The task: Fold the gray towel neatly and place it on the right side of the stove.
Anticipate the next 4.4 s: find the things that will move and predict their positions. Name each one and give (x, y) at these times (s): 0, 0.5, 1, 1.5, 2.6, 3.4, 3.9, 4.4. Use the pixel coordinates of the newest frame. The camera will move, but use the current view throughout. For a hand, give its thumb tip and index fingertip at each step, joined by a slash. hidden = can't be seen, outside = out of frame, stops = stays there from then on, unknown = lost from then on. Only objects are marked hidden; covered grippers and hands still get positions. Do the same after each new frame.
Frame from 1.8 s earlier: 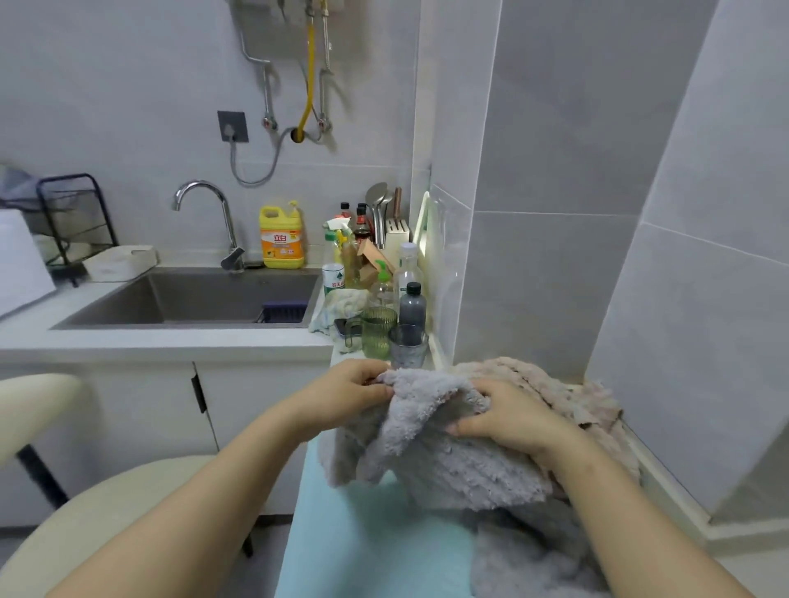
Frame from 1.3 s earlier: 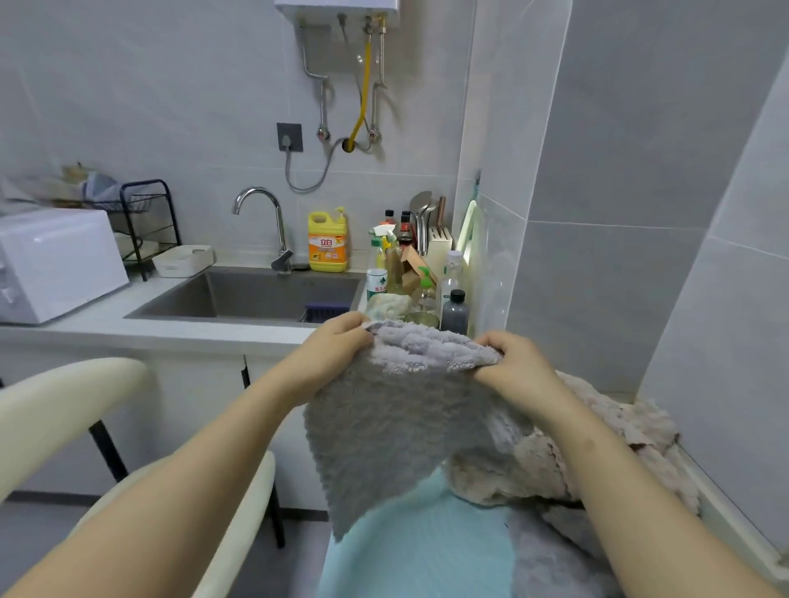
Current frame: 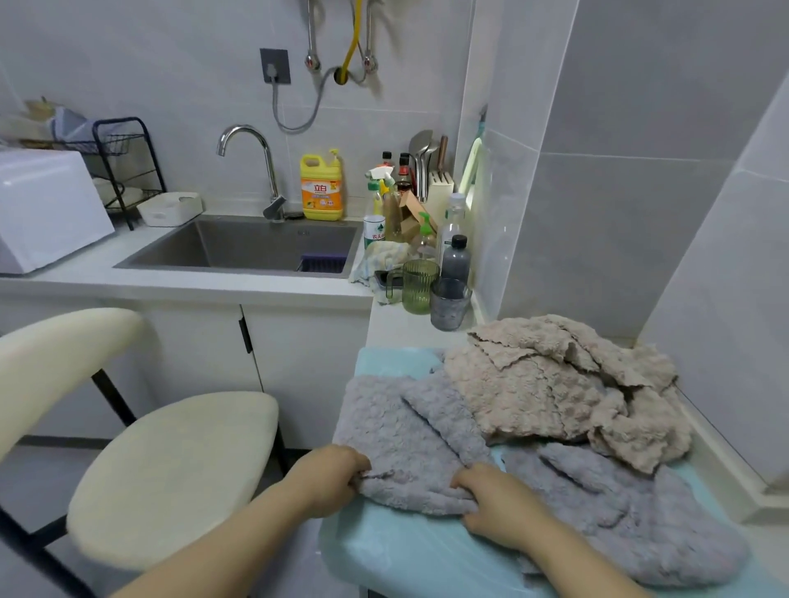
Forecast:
gray textured towel: (407, 444) (407, 487) (413, 484) (427, 483) (425, 503) (440, 500) (435, 486) (429, 484)
left hand: (341, 480)/(350, 480) (375, 506)/(372, 499) (383, 463)/(396, 439) (382, 468)/(397, 436) (395, 517)/(389, 507) (395, 492)/(391, 473) (394, 407)/(404, 405) (391, 427)/(374, 418)
right hand: (466, 507)/(455, 492) (444, 516)/(453, 516) (448, 436)/(449, 422) (491, 448)/(499, 454) (468, 493)/(473, 501) (484, 535)/(501, 516) (506, 460)/(505, 447) (496, 463)/(502, 454)

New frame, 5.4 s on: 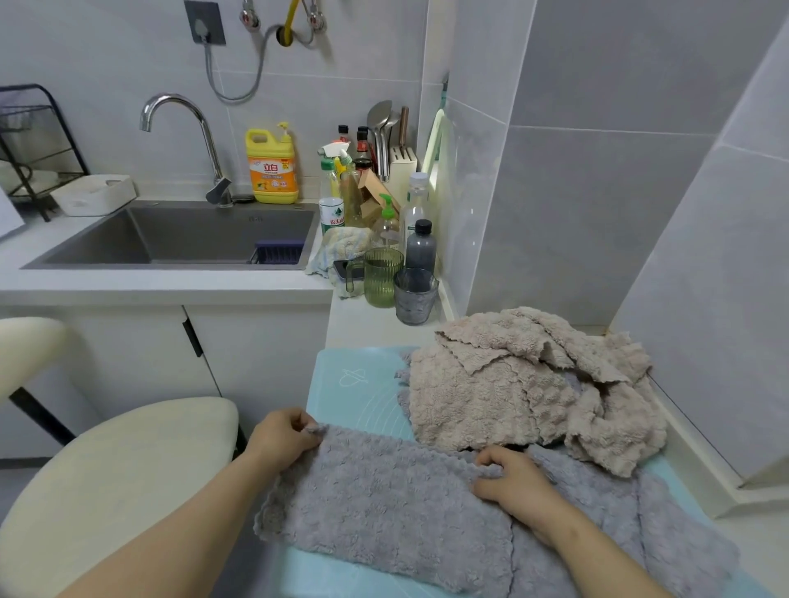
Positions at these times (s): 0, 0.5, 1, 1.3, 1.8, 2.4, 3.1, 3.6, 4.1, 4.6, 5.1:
gray textured towel: (392, 506) (392, 501) (389, 508) (408, 510) (423, 515) (390, 517) (389, 515) (345, 502) (343, 500) (349, 503) (344, 549)
left hand: (317, 437)/(312, 438) (316, 420)/(310, 428) (317, 461)/(325, 452) (338, 483)/(345, 447) (432, 514)/(445, 471) (410, 449)/(407, 452) (367, 490)/(395, 475) (317, 490)/(316, 469) (334, 491)/(336, 436) (343, 483)/(332, 446) (336, 534)/(319, 525)
right hand: (469, 484)/(471, 471) (474, 456)/(469, 442) (469, 498)/(472, 438) (500, 482)/(511, 432) (491, 503)/(514, 452) (425, 473)/(433, 426) (437, 491)/(431, 465) (383, 500)/(370, 491) (347, 498)/(359, 445) (356, 507)/(379, 450) (359, 556)/(353, 538)

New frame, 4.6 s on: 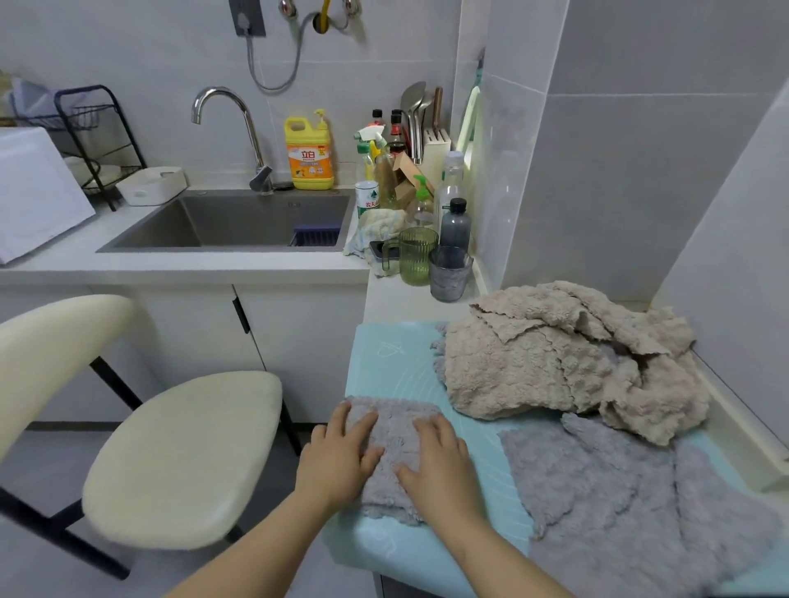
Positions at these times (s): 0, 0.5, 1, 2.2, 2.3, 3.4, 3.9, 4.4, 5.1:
gray textured towel: (390, 456) (387, 488) outside hidden hidden hidden hidden hidden hidden
left hand: (384, 438)/(373, 407) (380, 474)/(364, 470) outside unknown
right hand: (396, 458)/(416, 410) (402, 492)/(395, 479) outside unknown

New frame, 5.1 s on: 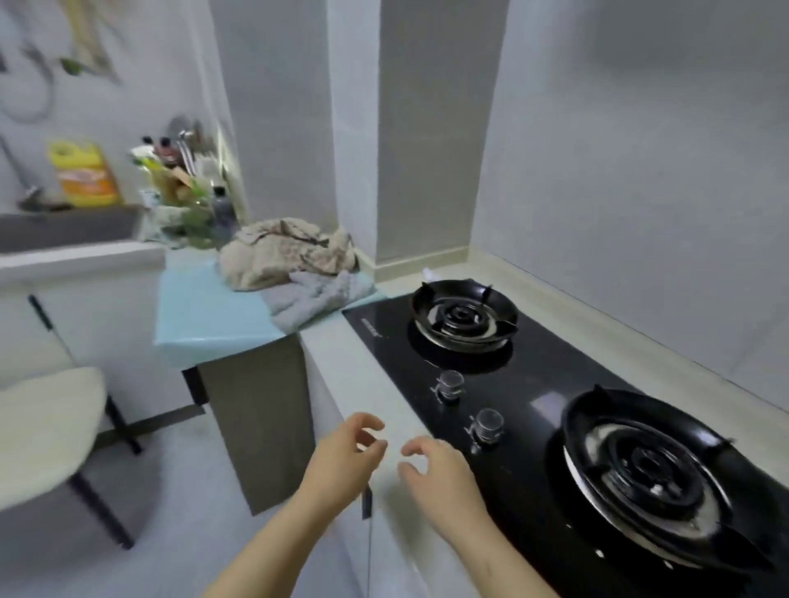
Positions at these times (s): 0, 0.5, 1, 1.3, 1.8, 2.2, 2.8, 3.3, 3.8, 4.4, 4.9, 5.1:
gray textured towel: (314, 296) (314, 296) (314, 296) (315, 291) (266, 293) (239, 312) (242, 319) (239, 306) (243, 277) (253, 272) stops
left hand: (388, 439)/(393, 427) (227, 326)/(230, 322) (238, 296)/(241, 295) (230, 299)/(233, 302) (205, 303)/(212, 300) (179, 307)/(178, 306) (186, 311)/(182, 312) (186, 302)/(179, 302) (176, 249)/(173, 246) (224, 298)/(215, 291) (222, 318)/(230, 314) (217, 315)/(220, 312)
right hand: (407, 460)/(400, 445) (257, 332)/(256, 329) (258, 301)/(272, 293) (273, 297)/(272, 300) (210, 285)/(210, 292) (258, 284)/(259, 272) (258, 281)/(265, 289) (263, 273)/(264, 274) (260, 231)/(264, 220) (252, 303)/(252, 305) (253, 313)/(245, 311) (254, 309)/(249, 312)

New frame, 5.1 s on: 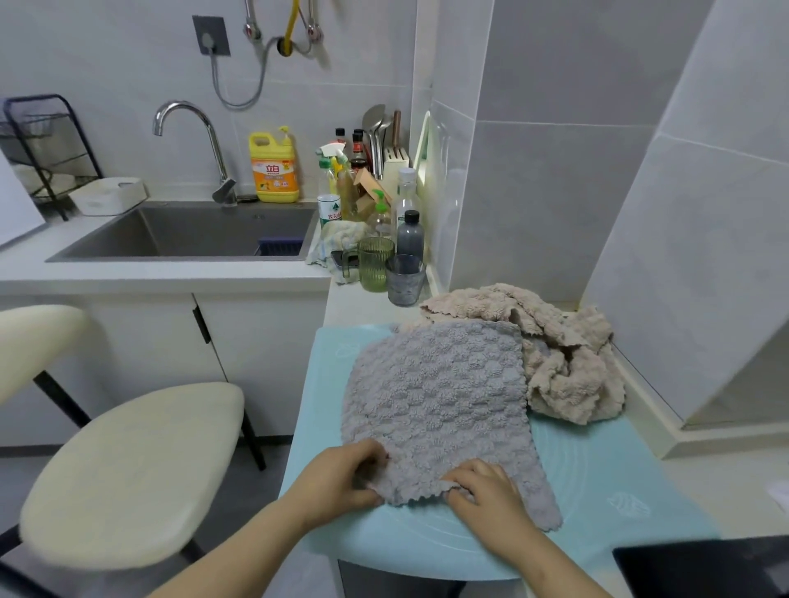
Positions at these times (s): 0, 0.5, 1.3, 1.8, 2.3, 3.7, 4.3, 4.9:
gray textured towel: (444, 413) (442, 406) (411, 467) (413, 455) (408, 453) (404, 467) (403, 467) (399, 458)
left hand: (381, 497)/(383, 468) (348, 433)/(347, 433) (313, 416)/(311, 426) (337, 418)/(325, 424) (343, 429)/(327, 431) (340, 424)/(326, 423) (334, 427)/(332, 419) (319, 418)/(316, 424)
right hand: (440, 482)/(429, 479) (472, 482)/(463, 460) (485, 487)/(498, 494) (487, 449)/(488, 449) (479, 453)/(483, 435) (476, 457)/(481, 456) (470, 448)/(467, 439) (476, 420)/(468, 416)

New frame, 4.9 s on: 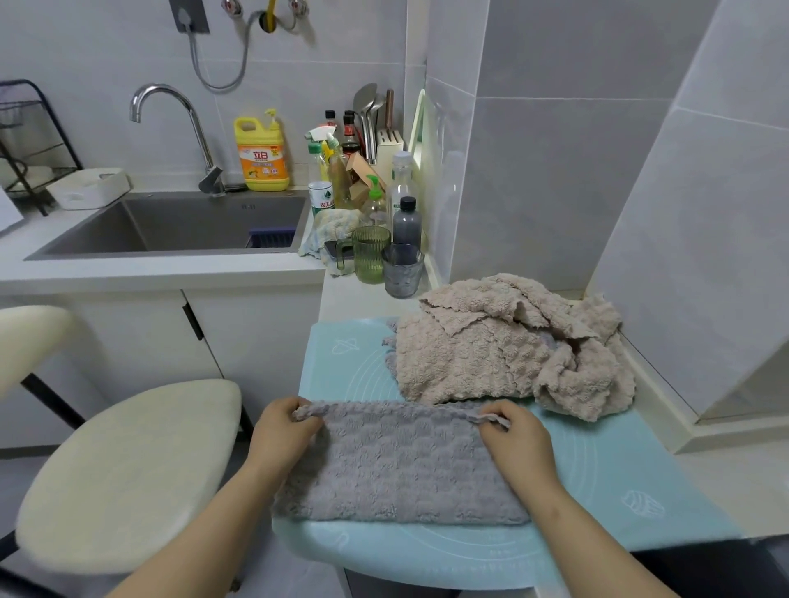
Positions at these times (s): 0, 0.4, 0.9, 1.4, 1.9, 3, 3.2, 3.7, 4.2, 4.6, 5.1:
gray textured towel: (401, 462) (398, 458) (398, 457) (413, 460) (427, 474) (391, 470) (371, 465) (357, 469) (364, 471) (362, 471) (399, 484)
left hand: (316, 422)/(313, 428) (319, 402)/(318, 406) (323, 428)/(300, 411) (329, 432)/(323, 388) (381, 459)/(385, 439) (374, 443)/(382, 400) (345, 438)/(360, 421) (339, 462)/(333, 440) (346, 472)/(340, 460) (353, 466)/(344, 429) (377, 472)/(378, 435)
right hand: (482, 421)/(473, 417) (482, 407)/(475, 406) (477, 437)/(509, 419) (492, 451)/(495, 444) (497, 463)/(507, 450) (428, 431)/(419, 419) (424, 434)/(415, 426) (387, 440)/(387, 409) (376, 467)/(379, 421) (377, 473)/(375, 430) (420, 484)/(455, 433)

